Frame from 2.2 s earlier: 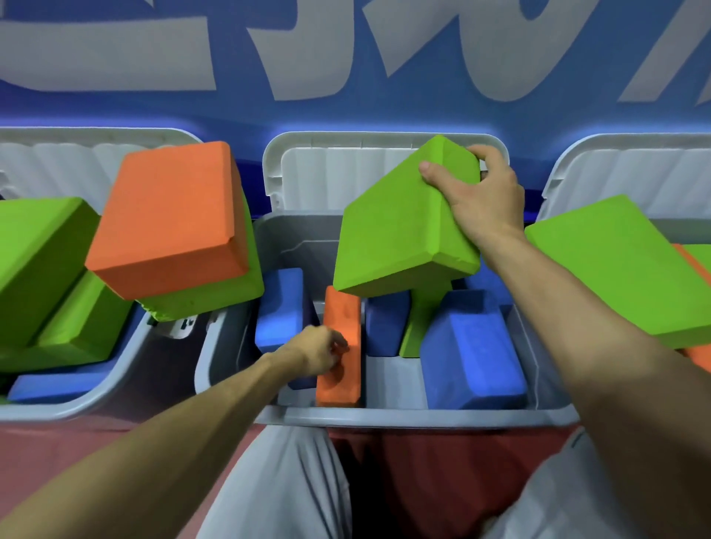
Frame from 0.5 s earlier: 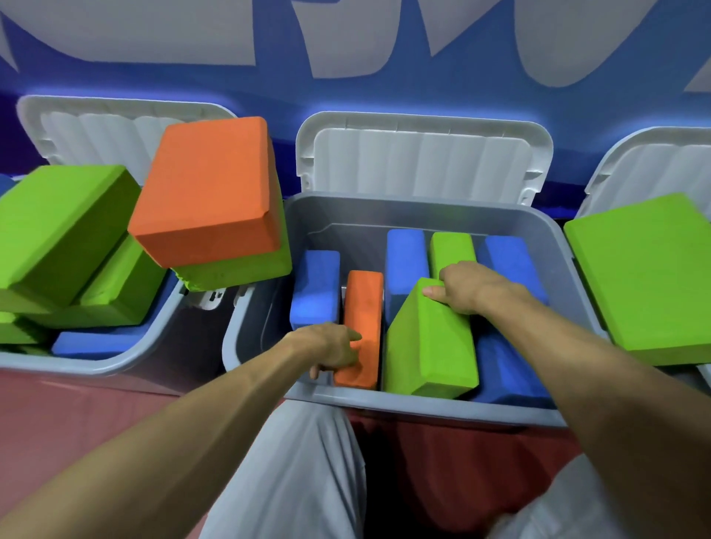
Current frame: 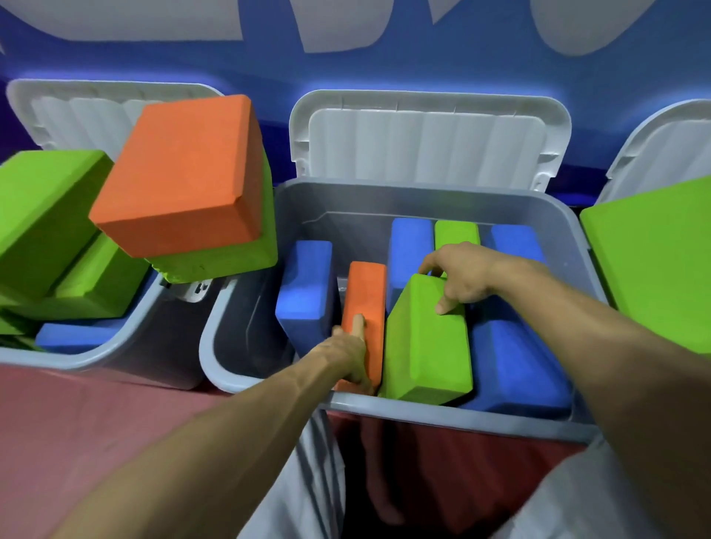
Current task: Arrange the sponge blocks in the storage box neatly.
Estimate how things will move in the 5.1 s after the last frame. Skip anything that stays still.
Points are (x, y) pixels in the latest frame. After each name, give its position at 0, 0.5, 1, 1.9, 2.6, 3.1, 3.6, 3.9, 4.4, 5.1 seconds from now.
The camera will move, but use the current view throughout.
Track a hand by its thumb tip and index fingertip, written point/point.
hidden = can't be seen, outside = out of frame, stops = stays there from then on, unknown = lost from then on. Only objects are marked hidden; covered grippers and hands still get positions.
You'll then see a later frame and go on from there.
green sponge block: (428, 342) (408, 340) stops
orange sponge block: (364, 322) (363, 326) (370, 290) (366, 267) (369, 255) stops
blue sponge block: (308, 291) (308, 291) (308, 291) (308, 291) (303, 286) (309, 291) (317, 269) (324, 239) (326, 254) (324, 255)
left hand: (384, 378)/(357, 334) (378, 322)/(362, 305) (368, 275)/(362, 262) (370, 243)/(362, 240) (348, 256)/(351, 252) (330, 302)/(278, 259) (333, 287)/(296, 277) (338, 253)/(300, 241) (343, 263)/(304, 249) (476, 241)/(473, 231)
right hand: (434, 311)/(420, 266) (418, 260)/(414, 252) (401, 279)/(392, 255) (386, 300)/(385, 246) (415, 268)/(400, 245) (393, 271)/(390, 252) (394, 265)/(391, 256) (399, 266)/(395, 254) (397, 262)/(396, 253) (537, 227)/(548, 199)

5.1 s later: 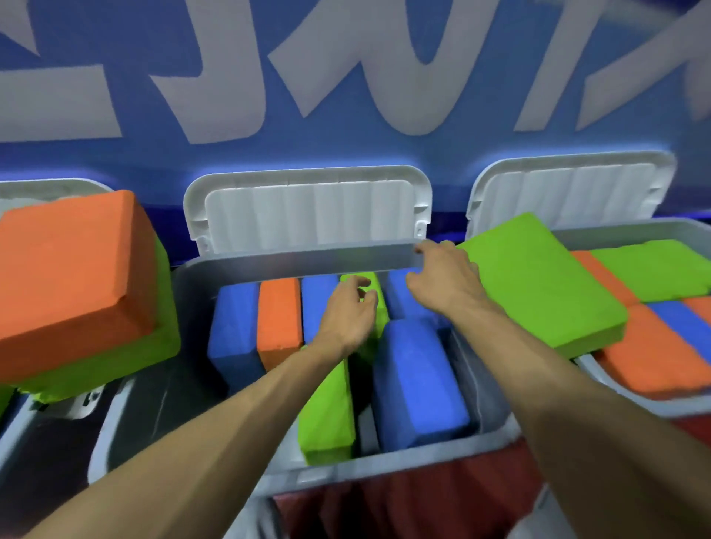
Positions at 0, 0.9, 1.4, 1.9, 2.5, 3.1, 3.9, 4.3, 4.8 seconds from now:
green sponge block: (544, 284) (542, 283) (437, 201) (255, 225) (191, 373) (220, 414) stops
orange sponge block: (72, 283) (72, 283) (72, 283) (72, 283) (72, 283) (72, 283) (72, 283) (75, 265) (268, 218)
left hand: (371, 292)/(368, 283) (545, 295)/(510, 297) (419, 176)/(420, 142) (241, 166)/(264, 171) (190, 301)/(208, 319) (223, 395)/(204, 405) (24, 320)/(56, 279) (43, 268)/outside (216, 227)/(249, 252)
right hand: (415, 272)/(419, 248) (556, 284)/(621, 265) (459, 159)/(499, 135) (292, 177)/(282, 180) (214, 302)/(232, 322) (259, 399)/(260, 407) (176, 334)/(174, 297) (146, 326)/(137, 281) (242, 185)/(280, 147)

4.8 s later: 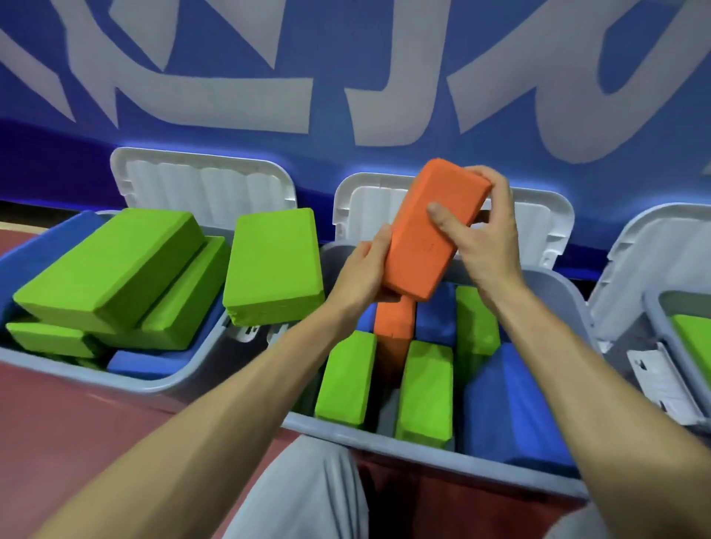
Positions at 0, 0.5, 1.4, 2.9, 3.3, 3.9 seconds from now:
green sponge block: (347, 378) (351, 375) (329, 373) (336, 378) (338, 371) (338, 371)
orange sponge block: (433, 228) (450, 252) (400, 329) (379, 385) stops
chipped green sponge block: (274, 264) (274, 264) (274, 264) (274, 264) (274, 264) (337, 244)
left hand: (387, 227)/(402, 251) (367, 395)/(368, 353) (335, 359)/(346, 346) (375, 375)/(365, 366) (282, 300)/(284, 242) (348, 246)/(334, 213)
right hand: (428, 200)/(462, 172) (463, 207)/(479, 197) (415, 248)/(415, 247) (390, 363)/(400, 335) (348, 306)/(345, 296) (375, 241)/(379, 226)

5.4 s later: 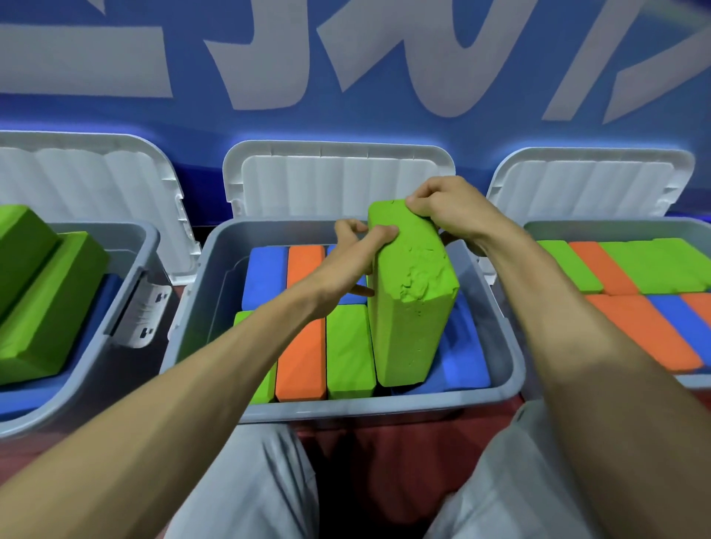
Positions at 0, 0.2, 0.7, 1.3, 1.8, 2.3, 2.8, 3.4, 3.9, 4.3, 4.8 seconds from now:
chipped green sponge block: (409, 291) (407, 295) (391, 308) (391, 309) (398, 320) (394, 317) (399, 322) (393, 342) (398, 342) (392, 345) (390, 338)
large blue sponge block: (458, 350) (458, 350) (458, 350) (457, 349) (459, 353) (453, 339) (449, 334) (450, 332) (446, 328) (437, 327) (433, 317)
left hand: (397, 222)/(375, 231) (391, 236)/(374, 238) (388, 250)/(374, 243) (385, 251)/(379, 245) (392, 266)/(385, 257) (389, 262)/(381, 254) (406, 270)/(386, 263) (387, 307)/(361, 279) (399, 295)/(392, 270) (398, 308)/(389, 279) (398, 306)/(390, 274)
right hand: (406, 201)/(408, 208) (401, 211)/(409, 215) (427, 225)/(428, 243) (431, 337)/(466, 314) (425, 340)/(464, 299) (419, 313)/(445, 272) (441, 293)/(443, 282) (437, 280)/(443, 288) (425, 270)/(441, 265) (430, 279)/(429, 283) (443, 287)/(430, 271)

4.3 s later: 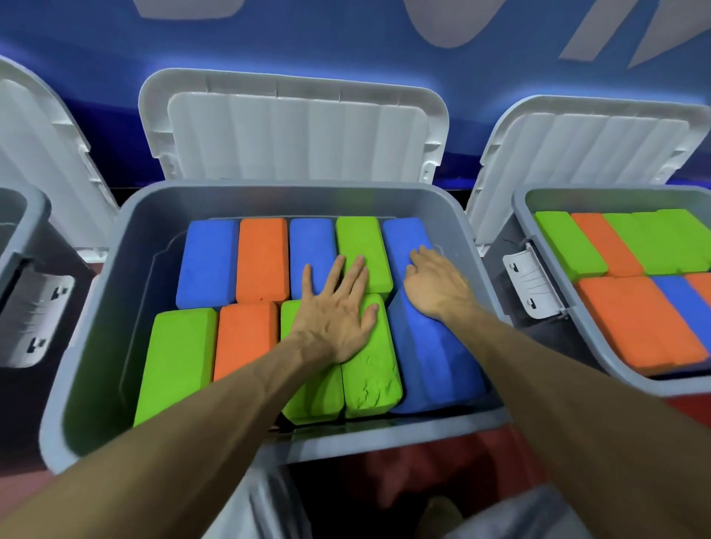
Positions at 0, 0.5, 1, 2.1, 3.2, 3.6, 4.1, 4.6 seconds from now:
left hand: (378, 302)/(367, 263) (379, 300)/(369, 258) (346, 287)/(361, 256) (263, 304)/(258, 264) (312, 295)/(312, 263) (330, 299)/(328, 266) (340, 297)/(333, 271) (224, 298)/(216, 265)
right hand: (417, 264)/(416, 266) (432, 272)/(416, 251) (403, 272)/(405, 267) (321, 282)/(332, 249) (372, 279)/(407, 248) (371, 280)/(397, 248) (398, 282)/(403, 255) (283, 301)/(303, 255)

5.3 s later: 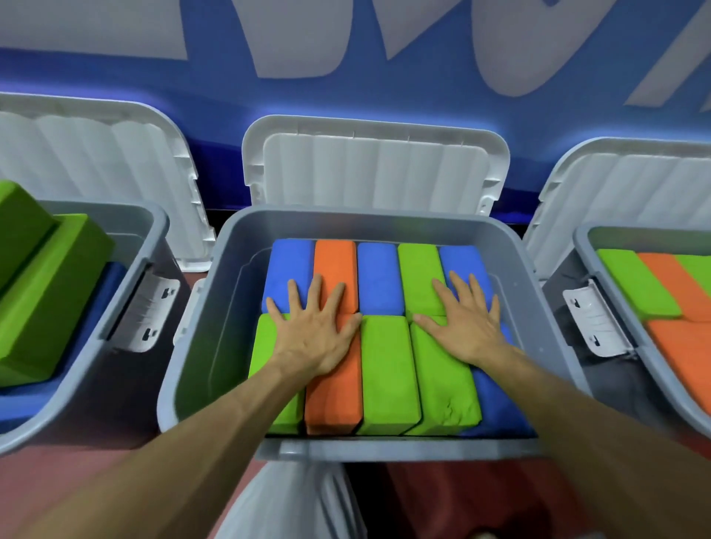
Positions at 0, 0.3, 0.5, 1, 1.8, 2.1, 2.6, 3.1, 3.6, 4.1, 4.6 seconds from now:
stack of two large green sponge blocks: (33, 272) (33, 272) (33, 272) (33, 272) (33, 272) (33, 272) (33, 272) (33, 272) outside (35, 288) (153, 225)
left hand: (357, 313)/(340, 282) (358, 319)/(340, 282) (356, 315)/(338, 283) (386, 291)/(387, 285) unknown
right hand: (418, 314)/(435, 279) (418, 312)/(443, 281) (418, 310)/(443, 280) (475, 289)/(459, 283) unknown

